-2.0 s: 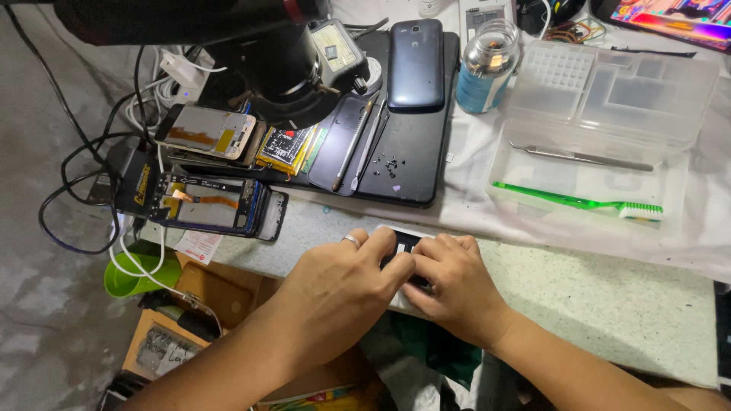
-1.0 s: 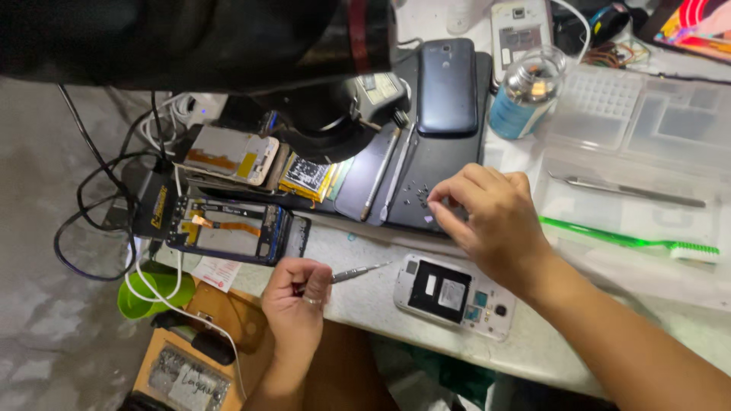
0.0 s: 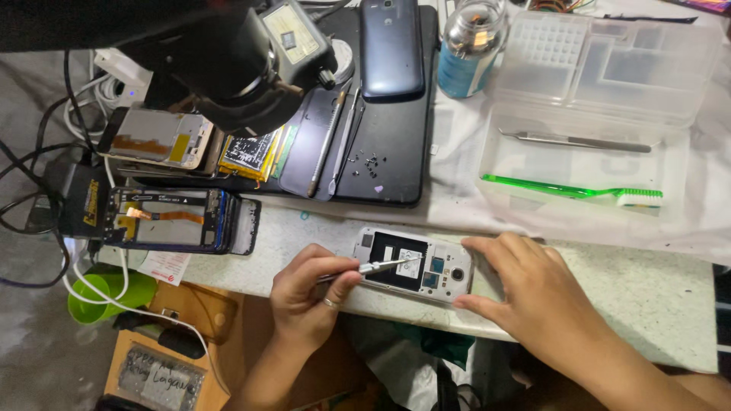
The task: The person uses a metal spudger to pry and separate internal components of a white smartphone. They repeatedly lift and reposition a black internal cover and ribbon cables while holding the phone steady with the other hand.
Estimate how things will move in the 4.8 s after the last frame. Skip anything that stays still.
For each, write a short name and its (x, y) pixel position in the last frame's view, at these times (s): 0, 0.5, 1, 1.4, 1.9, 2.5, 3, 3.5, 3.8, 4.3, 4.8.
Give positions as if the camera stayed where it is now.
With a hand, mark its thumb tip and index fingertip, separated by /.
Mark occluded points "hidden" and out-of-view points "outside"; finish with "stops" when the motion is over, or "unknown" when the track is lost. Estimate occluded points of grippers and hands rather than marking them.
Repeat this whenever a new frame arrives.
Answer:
silver screwdriver with red cap: (365, 269) (351, 263) (370, 265) (425, 263) (439, 263) hidden hidden hidden hidden hidden hidden
left hand: (360, 275)/(354, 261) (343, 267)/(340, 257) (367, 270)/(359, 255) (414, 285)/(430, 260) (431, 288)/(434, 267) (460, 284)/(446, 276) (459, 263)/(445, 262) (523, 269)/(538, 233) (510, 271)/(526, 233) (499, 259)/(499, 234) (508, 256)/(503, 229)
right hand: (458, 304)/(464, 236) (449, 307)/(463, 242) (451, 308)/(462, 243) (457, 306)/(464, 241) (456, 306)/(462, 245) (463, 292)/(469, 246) (461, 290)/(469, 245) (460, 286)/(470, 262) (460, 279)/(470, 253) (486, 258)/(487, 251) (486, 256)/(485, 250)

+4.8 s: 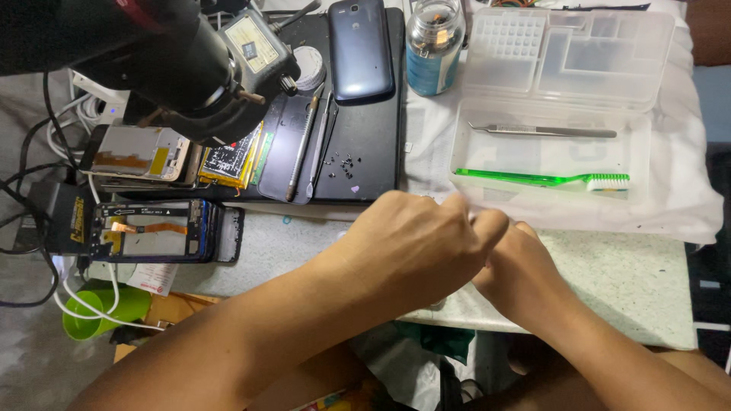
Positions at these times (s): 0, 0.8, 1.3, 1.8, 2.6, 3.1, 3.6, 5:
white smartphone with open back: (391, 270) (391, 270) (391, 270) (391, 270) (391, 270) (415, 292) (429, 280) (441, 272)
silver screwdriver with red cap: hidden hidden hidden (369, 292) (324, 281) (317, 281) (316, 280) (327, 293)
left hand: (474, 252)/(467, 226) (478, 260)/(461, 228) (418, 246)/(415, 236) (364, 283)/(354, 283) (307, 268)/(298, 269) (300, 265)/(292, 266) (299, 264)/(291, 265) (314, 275)/(305, 274)
right hand: (463, 254)/(463, 248) (461, 256)/(459, 246) (437, 255)/(449, 250) (393, 196)/(397, 191) (452, 243)/(428, 226) (463, 339)/(432, 293) (402, 341)/(435, 286) (435, 307)/(426, 236)

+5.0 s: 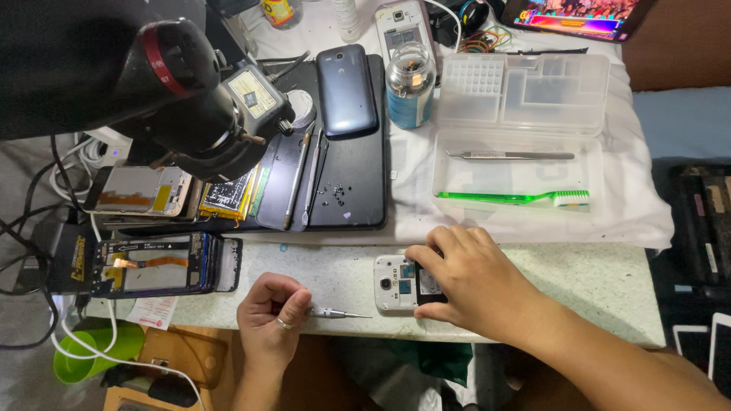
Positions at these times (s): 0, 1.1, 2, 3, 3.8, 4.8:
silver screwdriver with red cap: (319, 312) (331, 274) hidden hidden hidden hidden
left hand: (305, 295)/(297, 295) (329, 283)/(342, 275) (377, 277)/(373, 270) (371, 250)/(376, 239) (367, 251)/(369, 243) (361, 254)/(361, 246)
right hand: (420, 317)/(407, 251) (411, 317)/(396, 252) (415, 315)/(406, 255) (415, 311)/(405, 260) (416, 254)/(420, 243) (385, 268)/(393, 260)

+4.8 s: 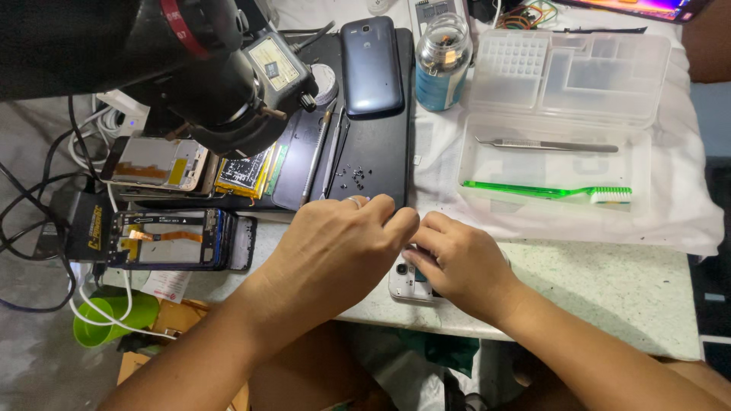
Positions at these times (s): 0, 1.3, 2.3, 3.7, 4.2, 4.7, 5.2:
silver screwdriver with red cap: hidden (329, 285) (342, 279) (341, 279) stops
left hand: (387, 241)/(388, 233) (319, 269)/(310, 266) (346, 279)/(329, 275) (345, 274)/(328, 275) (342, 272)/(327, 274) stops
right hand: (407, 257)/(416, 249) (463, 298)/(462, 241) (471, 313)/(478, 244) (500, 271)/(503, 253) (579, 238)/(596, 236) (558, 251)/(582, 253) (449, 313)/(452, 274)

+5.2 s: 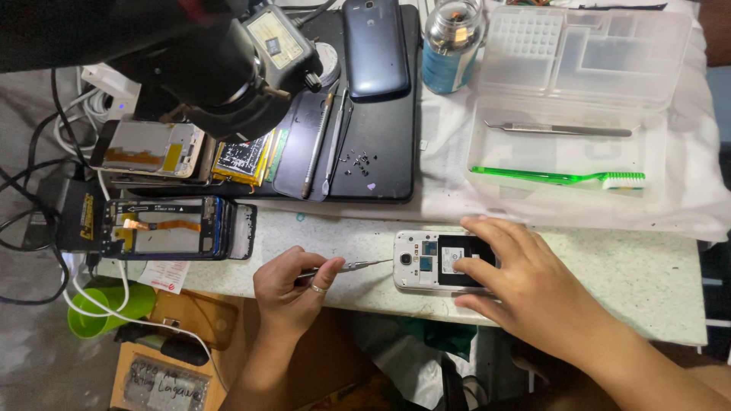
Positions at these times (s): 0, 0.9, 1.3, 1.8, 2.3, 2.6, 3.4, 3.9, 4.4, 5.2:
white smartphone with open back: (451, 263) (452, 263) (451, 262) (447, 253) (448, 243) (447, 242) (449, 243) (444, 259) stops
silver screwdriver with red cap: (339, 268) (338, 269) (340, 268) (333, 264) (335, 266) (334, 266) (334, 267) (355, 216) (529, 155) (538, 167)
left hand: (340, 261)/(325, 265) (342, 263)/(325, 266) (341, 262)/(326, 267) (330, 254)/(320, 264) (330, 257)/(319, 265) (331, 259)/(320, 266) (331, 260)/(319, 268) (341, 234)/(339, 212) (510, 164)/(520, 142) (334, 132)/(320, 142)
right hand: (460, 304)/(464, 263) (463, 296)/(460, 260) (463, 295)/(463, 261) (455, 288)/(463, 252) (464, 269)/(466, 246) (463, 268)/(467, 244) (462, 268)/(467, 246) (450, 296)/(458, 277) (456, 299)/(458, 288) (445, 294)/(453, 286)

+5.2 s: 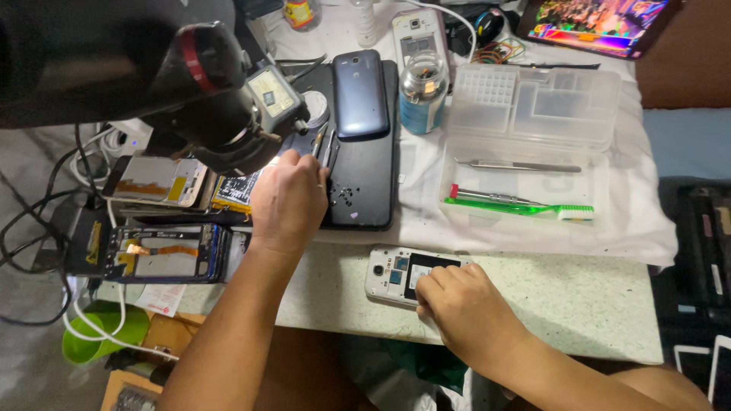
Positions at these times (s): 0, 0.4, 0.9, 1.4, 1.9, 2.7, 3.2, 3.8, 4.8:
flat metal spudger: (327, 167) (331, 160) (340, 156) (350, 266) (332, 291) (367, 276) (362, 243) (328, 272) (333, 265)
left hand: (324, 168)/(313, 175) (327, 162)/(315, 166) (340, 170)/(329, 170) (356, 273)/(347, 248) (361, 294)/(338, 284) (394, 272)/(373, 270) (386, 256)/(366, 238) (368, 273)/(343, 265) (370, 272)/(343, 262)
right hand: (421, 309)/(427, 301) (422, 307)/(428, 303) (455, 264)/(459, 253) (445, 270)/(451, 258) (438, 285)/(438, 259) (442, 283)/(447, 263) (445, 283)/(442, 263) stops

